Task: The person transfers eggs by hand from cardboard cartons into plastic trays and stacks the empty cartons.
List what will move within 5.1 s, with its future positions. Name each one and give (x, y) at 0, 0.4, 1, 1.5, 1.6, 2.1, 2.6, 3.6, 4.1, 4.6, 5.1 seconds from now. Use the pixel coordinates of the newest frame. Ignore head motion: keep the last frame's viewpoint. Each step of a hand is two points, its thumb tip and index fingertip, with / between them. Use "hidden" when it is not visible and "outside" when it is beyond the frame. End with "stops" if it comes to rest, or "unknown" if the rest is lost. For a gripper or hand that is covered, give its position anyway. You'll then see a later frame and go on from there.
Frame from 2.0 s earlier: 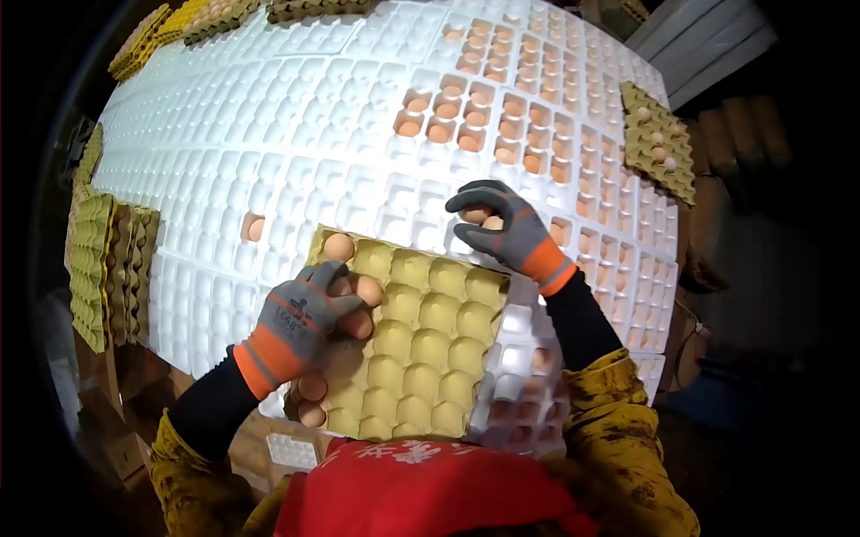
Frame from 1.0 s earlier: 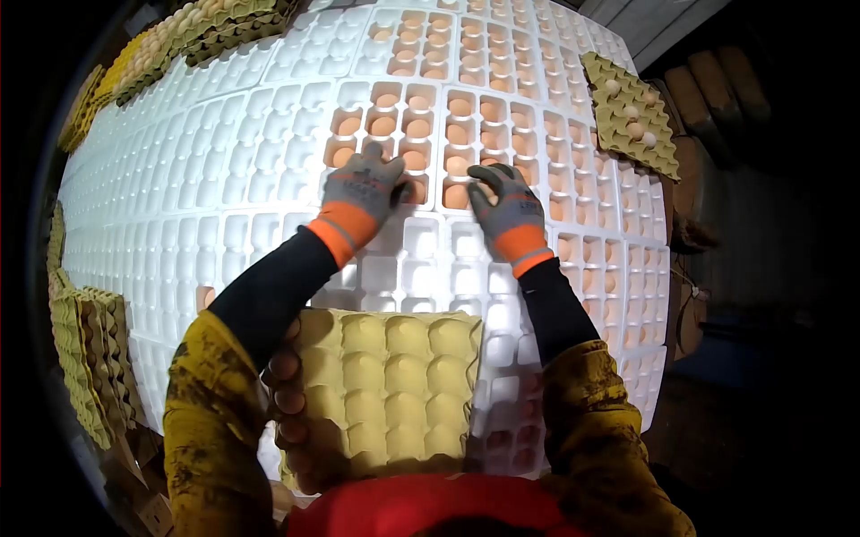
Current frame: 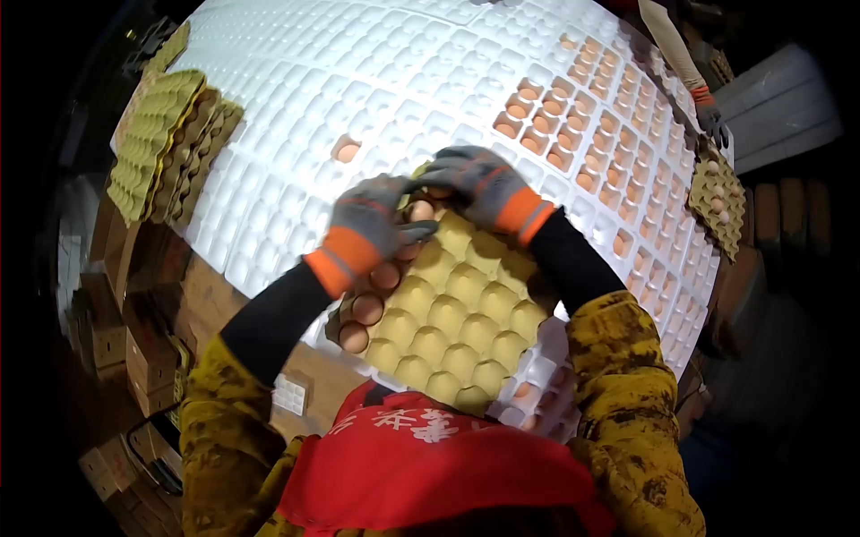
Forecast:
yellow-green cardboard egg carton: (443, 306) (443, 306) (443, 306) (443, 306) (443, 306) (443, 306) (443, 306) (443, 306) (463, 289) (199, 174) (143, 138)
brown egg: (353, 337) (353, 337) (353, 337) (353, 337) (353, 337) (353, 337) (353, 337) (467, 342) (527, 377) (379, 283) hidden
brown egg: (421, 211) (324, 233) (272, 290) (417, 197) (503, 170) (518, 175) (529, 179) (529, 179) (529, 179) hidden hidden
brown egg: (406, 248) (403, 246) (527, 239) (616, 237) (611, 234) (614, 247) (592, 254) (592, 254) hidden hidden hidden
brown egg: (384, 277) (384, 277) (296, 257) (442, 178) (526, 175) (553, 193) (553, 193) (553, 193) (553, 193) hidden hidden
brown egg: (367, 309) (367, 309) (367, 311) (600, 220) (599, 219) (581, 214) (581, 214) (581, 214) (581, 214) hidden hidden
left hand: (427, 226)/(407, 190) (332, 215)/(344, 213) (280, 274)/(297, 239) (448, 184)/(459, 160) (535, 183)/(539, 159) (551, 166)/(564, 149) (339, 200)/(348, 190) (322, 300)/(321, 279) (372, 320)/(355, 278) (63, 281)/(69, 226) (113, 210)/(131, 203)
right hand: (454, 197)/(422, 178) (412, 256)/(393, 232) (368, 304)/(354, 294) (594, 227)/(606, 216) (592, 223)/(607, 212) (629, 224)/(631, 212) (604, 296)/(617, 275) (493, 379)/(466, 343) (505, 388)/(528, 357) (298, 302)/(338, 268) (129, 172)/(151, 156)

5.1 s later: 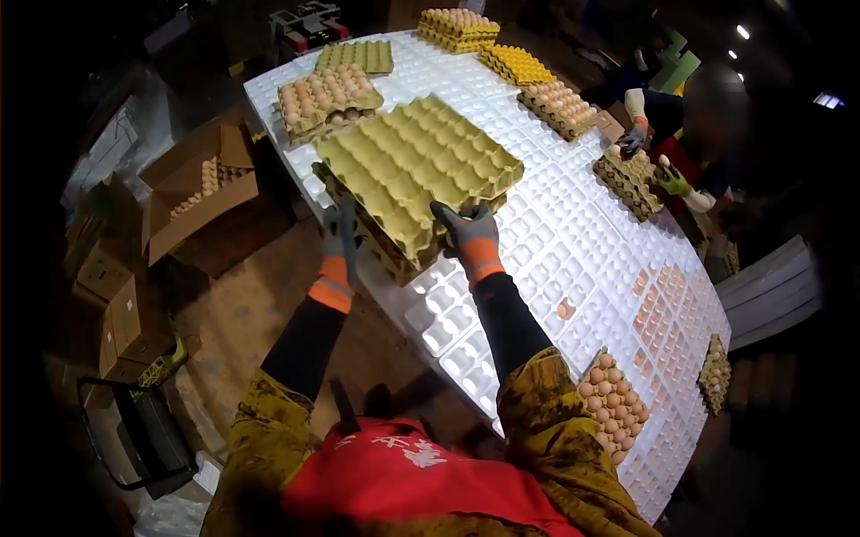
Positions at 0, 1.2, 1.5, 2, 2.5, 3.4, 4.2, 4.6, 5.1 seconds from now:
small green box: hidden (453, 349) (482, 351) (523, 404) (464, 389) hidden hidden hidden hidden
brown egg: hidden (417, 390) (424, 400) (452, 403) (457, 401) (415, 456) (695, 404) (634, 314) (634, 314)
left hand: (338, 203)/(335, 208) (396, 378)/(403, 375) (407, 388)/(412, 383) (434, 394)/(436, 387) (430, 386)/(436, 385) (401, 409)/(403, 402) (616, 427)/(630, 402) (616, 422)/(628, 402) (626, 418)/(637, 400)
right hand: (435, 206)/(458, 213) (451, 373)/(456, 364) (485, 385)/(493, 376) (514, 439)/(510, 428) (433, 397)/(439, 388) (424, 456)/(426, 429) (708, 405)/(717, 405) (712, 390)/(718, 389) (708, 391)/(711, 389)

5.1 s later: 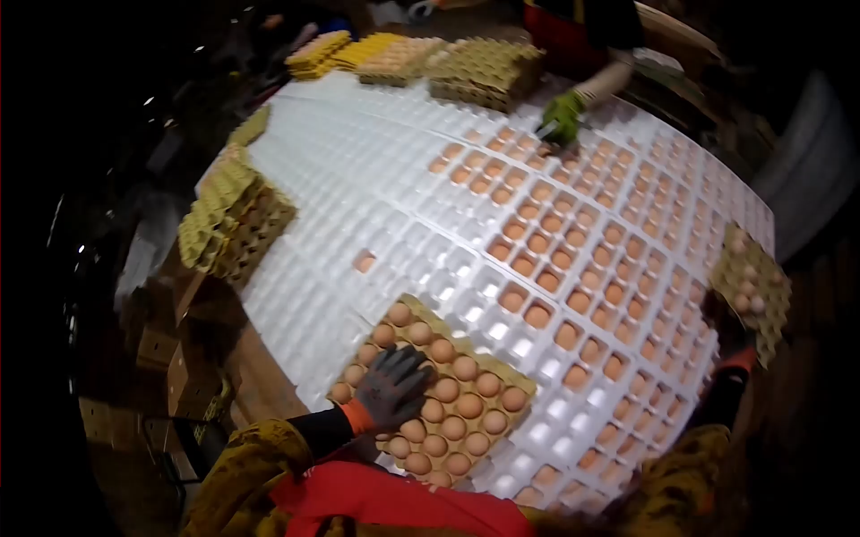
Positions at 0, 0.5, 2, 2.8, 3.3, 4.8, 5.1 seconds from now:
cardboard carton of brown eggs: (433, 396) (428, 400) (342, 322) stops
cardboard carton with a few pale eggs: (750, 289) (599, 232) (565, 226) stops
brown egg: hidden (434, 482) (434, 482) (367, 372) hidden hidden hidden
left hand: (422, 399)/(433, 371) (420, 404)/(427, 370) (275, 301)/(274, 279) (343, 370)/(349, 355) (351, 342)/(361, 327) (424, 309)/(434, 284) (312, 319)/(320, 299)
right hand: (741, 324)/(748, 319) (569, 279)/(583, 276) (354, 396)/(367, 380) (346, 382)/(360, 363) (366, 365)/(379, 340) (476, 306)/(490, 286) (415, 313)/(424, 295)

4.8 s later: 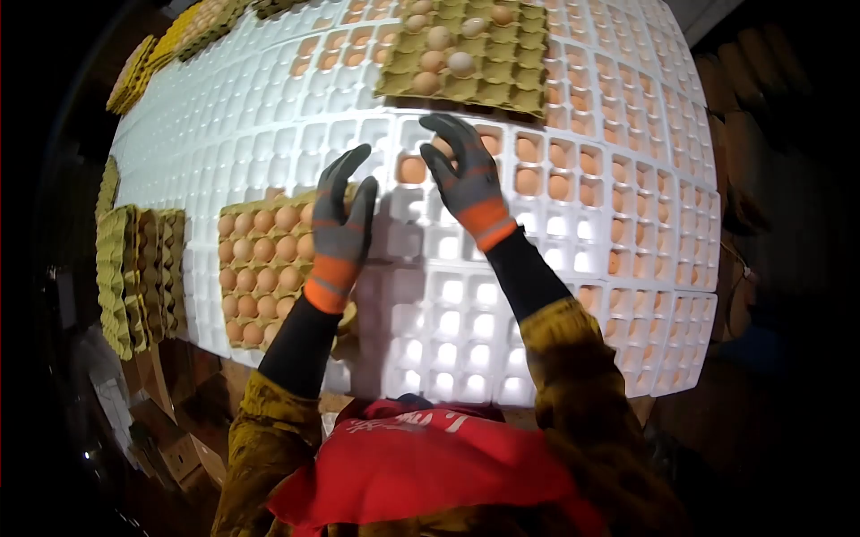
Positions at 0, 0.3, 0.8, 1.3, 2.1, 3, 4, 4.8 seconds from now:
brown egg: (313, 214) (313, 214) (313, 214) (313, 214) (527, 219) (487, 241) hidden hidden
brown egg: (338, 244) (338, 244) (364, 240) hidden hidden hidden hidden hidden
brown egg: (313, 245) (313, 245) (244, 250) hidden hidden hidden hidden hidden
brown egg: (287, 248) (287, 248) (287, 248) (256, 227) (464, 204) (409, 230) hidden hidden
brown egg: (292, 308) (292, 308) (292, 308) (292, 308) (292, 308) (292, 308) (306, 286) (421, 262)
brown egg: (296, 336) (296, 336) (296, 336) (296, 336) (296, 336) (296, 336) (319, 322) hidden
brown egg: hidden hidden (268, 307) (268, 307) (268, 307) (268, 307) (250, 300) (317, 272)
left hand: (371, 185)/(366, 152) (259, 293)/(253, 265) (240, 248)/(246, 229) (242, 234)/(257, 207) (463, 221)/(461, 186) (238, 311)/(234, 289) (240, 307)/(238, 284) (311, 289)/(303, 256)
right hand: (427, 150)/(430, 122) (362, 201)/(361, 176) (336, 232)/(348, 204) (297, 228)/(295, 189) (523, 228)/(540, 201) (368, 343)/(361, 313) (288, 300)/(293, 269) (414, 292)/(433, 260)

